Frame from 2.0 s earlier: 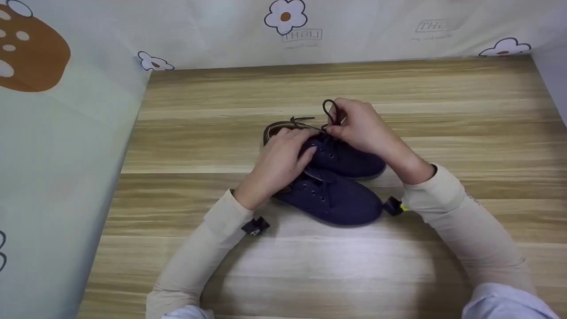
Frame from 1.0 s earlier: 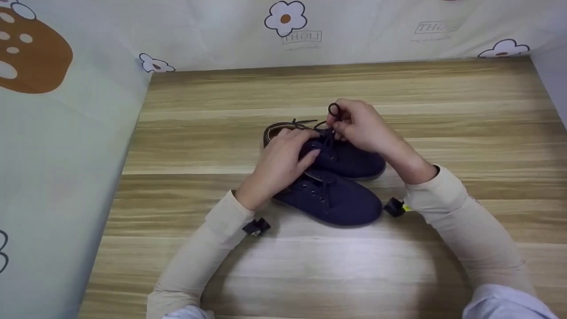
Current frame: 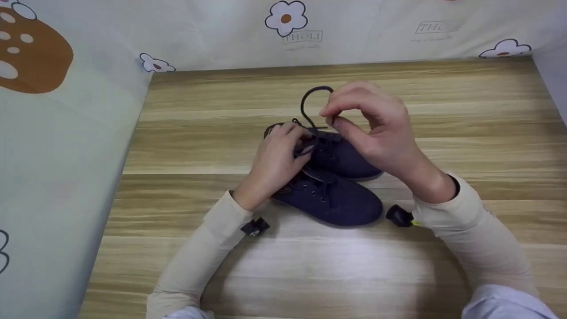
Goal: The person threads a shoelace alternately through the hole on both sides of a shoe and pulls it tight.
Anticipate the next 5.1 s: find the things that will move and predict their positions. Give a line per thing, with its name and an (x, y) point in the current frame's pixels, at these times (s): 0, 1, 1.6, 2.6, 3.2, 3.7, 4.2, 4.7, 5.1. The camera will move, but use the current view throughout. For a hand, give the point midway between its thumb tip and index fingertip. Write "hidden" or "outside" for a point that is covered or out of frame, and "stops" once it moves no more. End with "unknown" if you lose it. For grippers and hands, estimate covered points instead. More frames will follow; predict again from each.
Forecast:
dark navy shoelace: (304, 101) (346, 93) (307, 120) (299, 117) (305, 125) (306, 125) (309, 128) (310, 110) (298, 113)
left hand: (307, 146) (307, 147) (302, 147) (301, 149) (301, 148) (301, 149) (301, 149) (297, 147) (280, 141)
right hand: (325, 116) (348, 70) (319, 132) (308, 148) (310, 134) (312, 148) (316, 134) (312, 109) (297, 105)

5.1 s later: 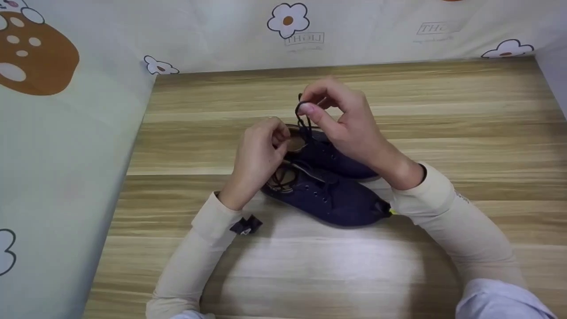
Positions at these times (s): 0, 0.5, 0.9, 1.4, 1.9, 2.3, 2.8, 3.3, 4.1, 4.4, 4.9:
dark navy shoelace: (300, 113) (287, 113) (282, 129) (291, 136) (311, 122) (295, 99) (308, 122) (320, 126) (319, 128) (317, 132) (309, 133)
left hand: (282, 142) (277, 140) (273, 142) (268, 140) (283, 141) (290, 141) (305, 136) stops
right hand: (299, 106) (287, 110) (283, 122) (295, 131) (298, 108) (308, 87) (314, 123) (320, 96) (319, 125) (318, 131) (311, 132)

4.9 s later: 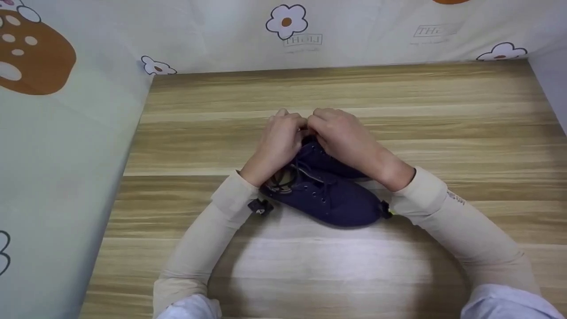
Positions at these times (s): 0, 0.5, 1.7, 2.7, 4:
dark navy shoelace: (307, 134) (306, 135) (315, 126) (276, 123) (311, 124)
left hand: (305, 134) (305, 134) (307, 133) (271, 93) (303, 121)
right hand: (309, 133) (308, 138) (315, 133) (320, 136) (320, 141)

